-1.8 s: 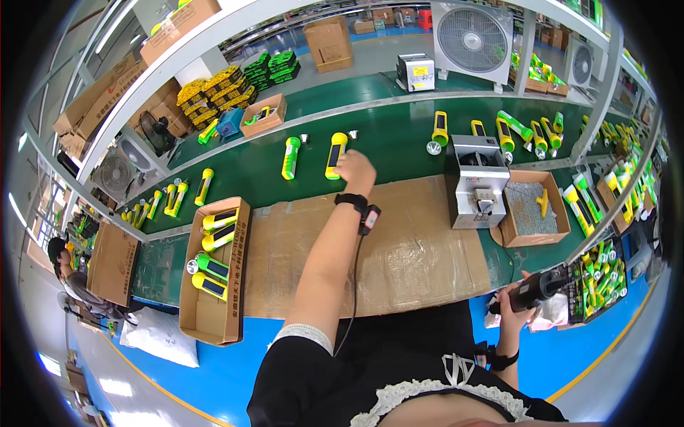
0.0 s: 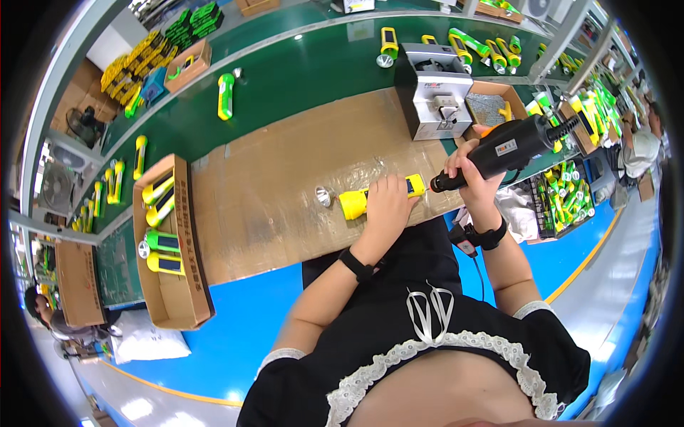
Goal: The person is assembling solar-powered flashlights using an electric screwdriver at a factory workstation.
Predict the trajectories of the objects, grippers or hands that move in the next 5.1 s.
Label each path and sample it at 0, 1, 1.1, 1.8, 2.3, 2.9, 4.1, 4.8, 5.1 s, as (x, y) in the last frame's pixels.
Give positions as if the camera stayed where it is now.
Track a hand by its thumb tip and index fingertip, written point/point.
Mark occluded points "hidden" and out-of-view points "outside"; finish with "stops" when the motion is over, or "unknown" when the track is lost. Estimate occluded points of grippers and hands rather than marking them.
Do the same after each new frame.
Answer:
black electric screwdriver: (500, 153) (477, 147) (470, 144) (517, 80) (488, 73) (482, 131) (477, 121) (495, 116) (500, 113)
left hand: (416, 200)/(401, 178) (418, 200)/(404, 184) (419, 200)/(405, 184) (416, 198)/(401, 182) (421, 197)/(413, 178) (422, 199)/(413, 179) (418, 198)/(413, 174) (472, 223)/(461, 220) (471, 228)/(462, 228)
right hand: (459, 159)/(476, 123) (437, 160)/(450, 132) (433, 161)/(443, 133) (487, 75)/(508, 51) (461, 80)/(470, 50) (444, 141)/(458, 107) (442, 137)/(451, 99) (455, 125)/(476, 107) (462, 121)/(481, 109)

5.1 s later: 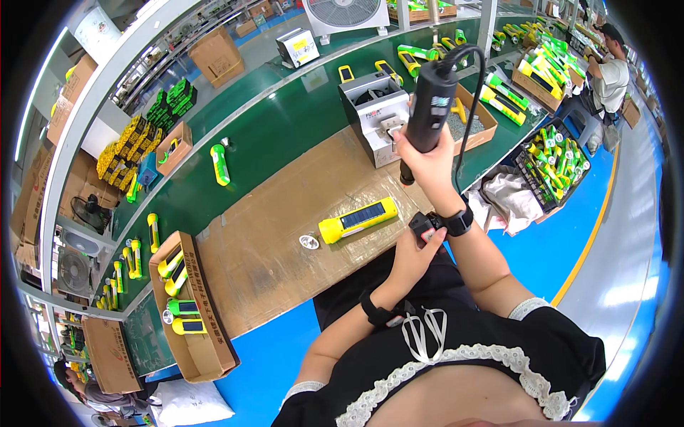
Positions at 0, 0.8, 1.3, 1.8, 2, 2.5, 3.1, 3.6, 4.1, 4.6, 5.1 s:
black electric screwdriver: (427, 115) (426, 75) (427, 118) (405, 151) (399, 166) (398, 169) (398, 175) (394, 185) (437, 78) (402, 87) (396, 142)
yellow and green solar flashlight: (359, 219) (358, 223) (375, 220) (368, 224) (368, 224) (369, 225) (364, 227) (362, 227) (375, 218) (374, 219) (369, 224)
left hand: (444, 229)/(437, 232) (352, 241)/(335, 220) (376, 235)/(358, 221) stops
right hand: (394, 137)/(409, 119) (399, 88)/(408, 64) (395, 142)/(396, 109) (377, 177)/(378, 136) (377, 195)/(369, 152) (379, 197)/(370, 159) (368, 204)/(368, 167) (360, 220)/(354, 188) (404, 92)/(414, 62) (386, 108)/(383, 83) (363, 174)/(363, 135)

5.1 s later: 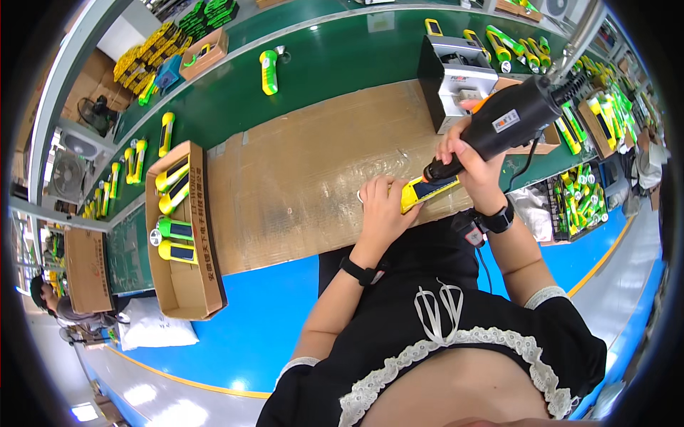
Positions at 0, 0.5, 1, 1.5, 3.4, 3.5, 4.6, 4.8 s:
black electric screwdriver: (499, 125) (530, 72) (517, 79) (497, 128) (541, 128) (548, 132) (534, 208) (534, 206)
yellow and green solar flashlight: (418, 192) (420, 193) (420, 192) (420, 194) (416, 191) (418, 191) (402, 43) (402, 43)
left hand: (418, 202)/(406, 182) (417, 207)/(404, 187) (417, 206)/(405, 185) (419, 203)/(407, 184) (423, 208)/(406, 177) (426, 207)/(411, 178) (449, 84)/(447, 75) (423, 178)/(419, 151)
right hand: (453, 142)/(462, 101) (499, 68)/(517, 51) (490, 84)/(498, 58) (453, 147)/(461, 97) (499, 137)/(496, 79) (508, 148)/(504, 86) (498, 212)/(514, 177) (499, 209)/(516, 178)

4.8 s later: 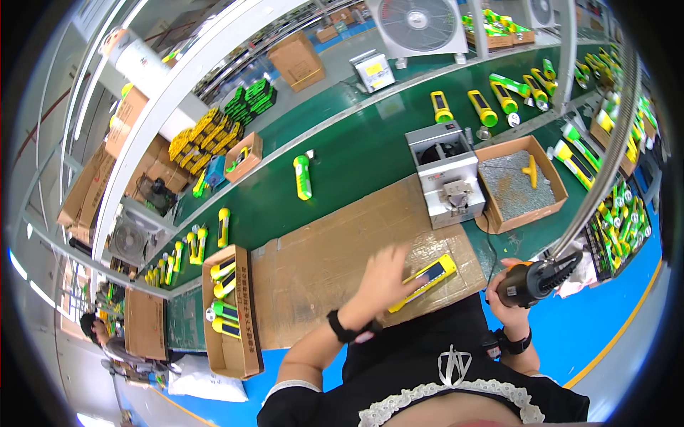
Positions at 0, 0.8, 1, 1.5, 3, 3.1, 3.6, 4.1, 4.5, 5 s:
black electric screwdriver: (524, 285) (525, 285) (533, 278) (531, 229) (491, 254) (491, 252) (466, 244) (457, 242) (445, 239) (485, 148)
yellow and green solar flashlight: (302, 178) (302, 178) (303, 174) (346, 253) (397, 293) (397, 293) (397, 292) (397, 292) (397, 293) (402, 301)
left hand: (416, 273)/(410, 250) (350, 171)/(332, 169) (313, 190)/(302, 188) (358, 287)/(355, 266) (431, 286)/(416, 268) (431, 286)/(417, 267) (434, 286)/(418, 269) (433, 285)/(418, 270) (434, 282)/(423, 267) (439, 291)/(430, 273)
right hand: (486, 295)/(503, 261) (483, 289)/(506, 259) (498, 279)/(523, 250) (488, 235)/(510, 198) (448, 266)/(465, 227) (447, 265)/(463, 227) (432, 262)/(441, 234) (423, 265)/(429, 235) (420, 265)/(425, 233) (453, 165)/(470, 144)

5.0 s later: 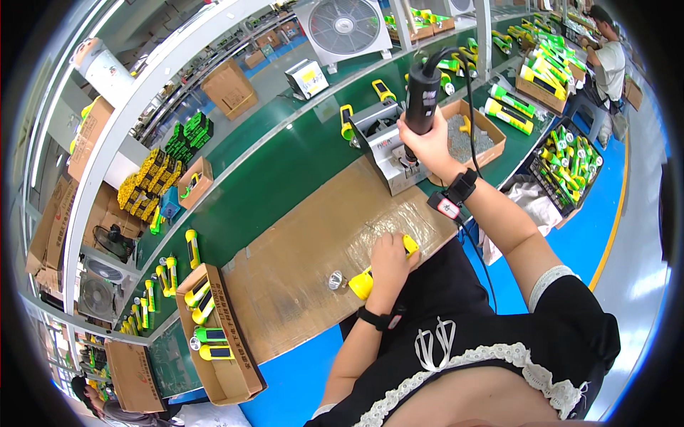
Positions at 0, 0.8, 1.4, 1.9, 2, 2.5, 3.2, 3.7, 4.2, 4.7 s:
black electric screwdriver: (420, 105) (438, 129) (410, 119) (435, 171) (434, 169) (410, 177) (429, 177) (447, 201) (458, 125) (414, 102)
left hand: (414, 251)/(401, 236) (417, 251)/(405, 235) (418, 251)/(405, 236) (418, 249)/(402, 236) (418, 250)/(404, 237) (418, 248)/(402, 235) (422, 246)/(409, 235) (425, 248)/(411, 238) (425, 254)/(415, 235) (388, 276)/(372, 263)
right hand: (396, 125)/(406, 105) (408, 153)/(414, 115) (393, 138)/(390, 112) (406, 203)/(407, 163) (406, 200)/(407, 163) (392, 207)/(388, 181) (403, 207)/(399, 167) (412, 226)/(407, 196) (419, 141)/(429, 107) (398, 123)/(394, 98)

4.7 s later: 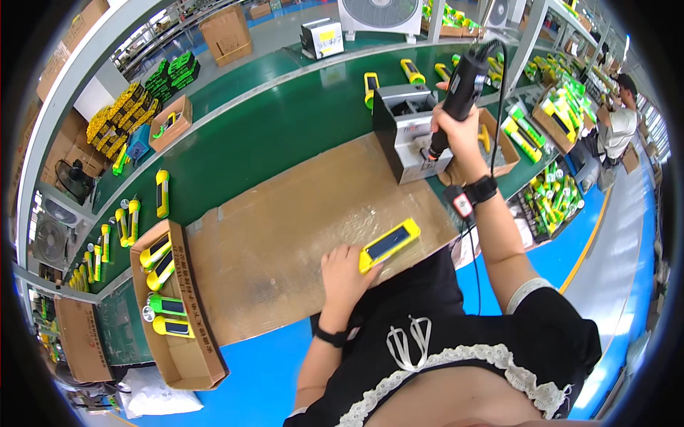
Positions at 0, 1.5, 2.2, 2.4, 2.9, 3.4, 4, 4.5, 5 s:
black electric screwdriver: (460, 98) (432, 229) (443, 230) (441, 228) (489, 164) (463, 107) (471, 206) (461, 211) (441, 216)
left hand: (380, 268)/(365, 251) (381, 259)/(363, 248) (385, 264)/(369, 249) (381, 260)/(372, 254) (364, 253)/(362, 248) (364, 251)/(365, 242) (361, 249)/(361, 243) (363, 248)/(363, 240) (362, 248)/(363, 237)
right hand: (436, 113)/(439, 86) (390, 243)/(405, 201) (406, 245)/(419, 199) (404, 243)/(417, 195) (452, 167)/(471, 134) (436, 116)/(446, 95) (423, 234)/(431, 187) (411, 238)/(420, 191) (392, 240)/(401, 197)

